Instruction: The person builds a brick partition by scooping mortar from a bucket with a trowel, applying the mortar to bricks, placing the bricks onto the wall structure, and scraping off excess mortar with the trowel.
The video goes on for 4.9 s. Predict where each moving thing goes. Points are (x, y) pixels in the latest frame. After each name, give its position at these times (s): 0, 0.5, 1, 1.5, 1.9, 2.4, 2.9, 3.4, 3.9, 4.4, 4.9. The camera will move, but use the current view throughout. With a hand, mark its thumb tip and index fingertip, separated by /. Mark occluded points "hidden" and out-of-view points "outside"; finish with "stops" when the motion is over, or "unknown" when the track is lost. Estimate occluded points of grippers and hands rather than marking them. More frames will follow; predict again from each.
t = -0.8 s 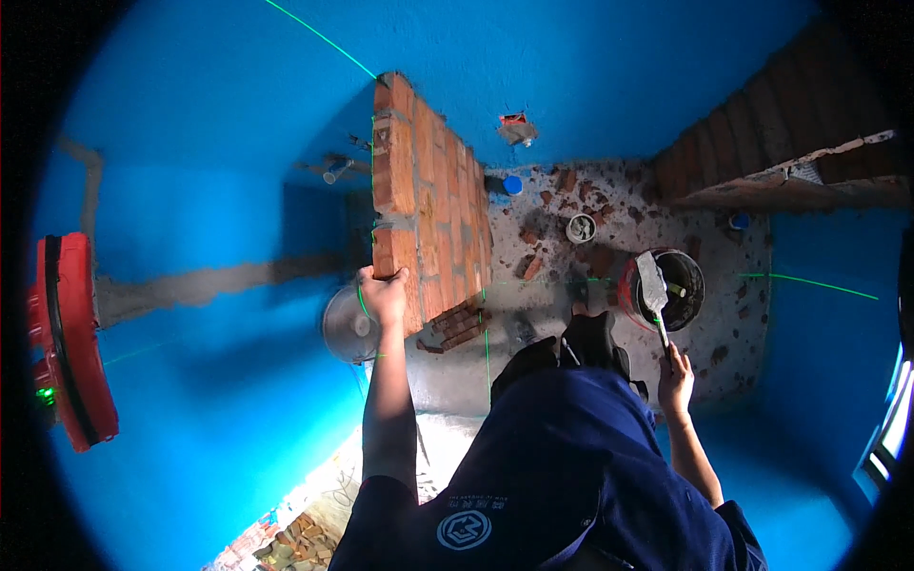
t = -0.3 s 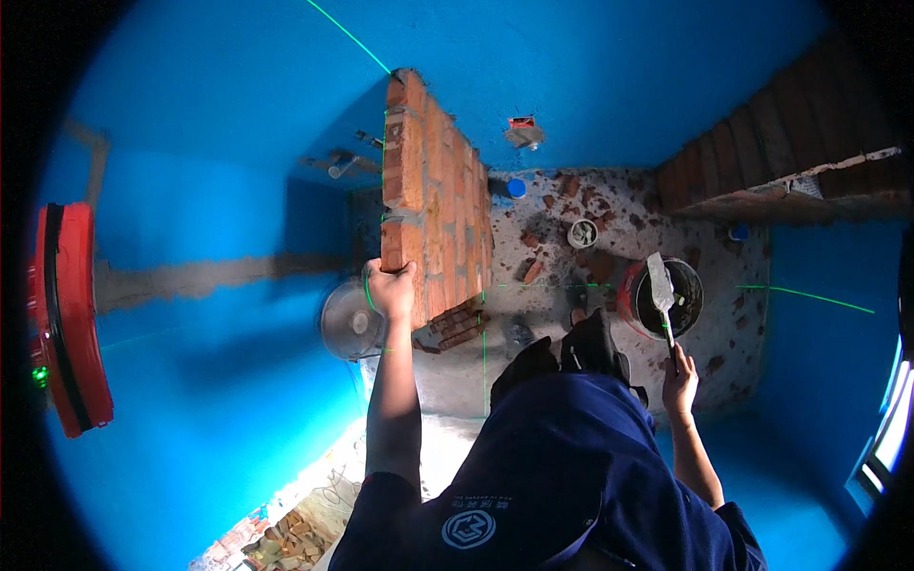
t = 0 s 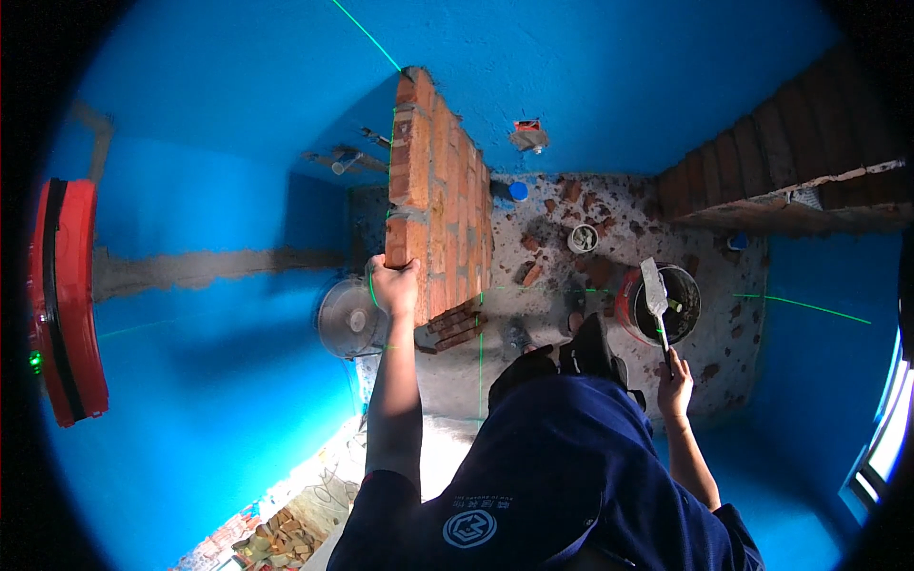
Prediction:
metal brick trowel: (658, 308) (652, 312) (653, 311) (642, 302) (591, 290) (551, 317) (501, 266) (463, 247) (460, 238) (445, 228) (441, 231)
left hand: (416, 260)/(390, 256) (416, 259)/(390, 256) (417, 262)/(384, 252) (423, 283)/(400, 260) (432, 279)/(393, 253) (432, 309)/(395, 305) (443, 310)/(415, 314) (444, 314)/(416, 314) (451, 313)/(427, 311) (446, 316)/(422, 314) (447, 326)/(424, 327)
right hand: (665, 365)/(671, 347) (660, 368)/(667, 351) (659, 367)/(666, 350) (652, 359)/(658, 342) (612, 355)/(620, 338) (575, 357)/(579, 363) (560, 320)/(571, 325) (522, 294)/(511, 260) (518, 282)/(509, 249) (500, 266)/(491, 235) (497, 272)/(489, 238)

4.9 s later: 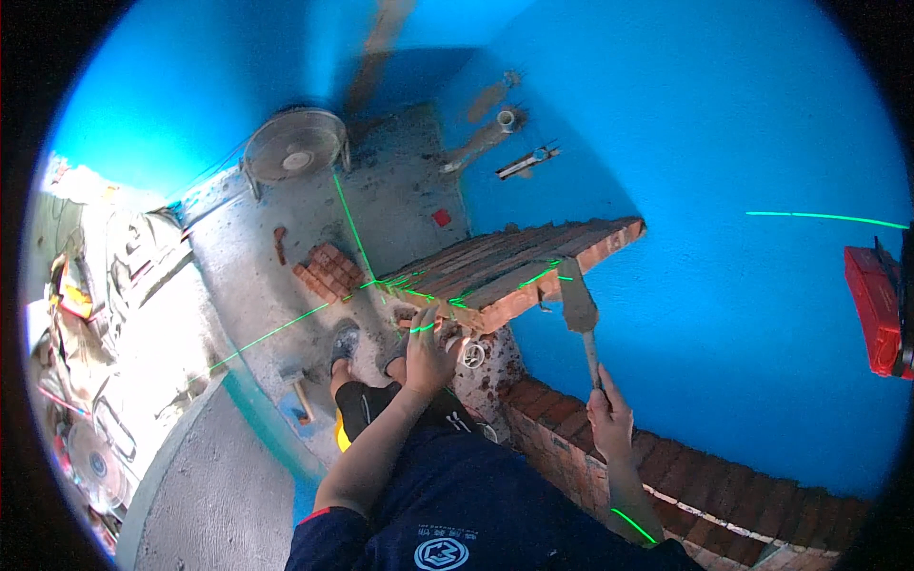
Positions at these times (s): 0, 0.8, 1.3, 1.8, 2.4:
metal brick trowel: (584, 325) (549, 368) (539, 354) (553, 347) (581, 330)
left hand: (461, 343)/(441, 315) (471, 334)/(462, 303) stops
right hand: (595, 394)/(600, 370) (587, 420)/(586, 398) (580, 408)/(577, 385) (585, 403)/(583, 378) (612, 383)/(610, 358)

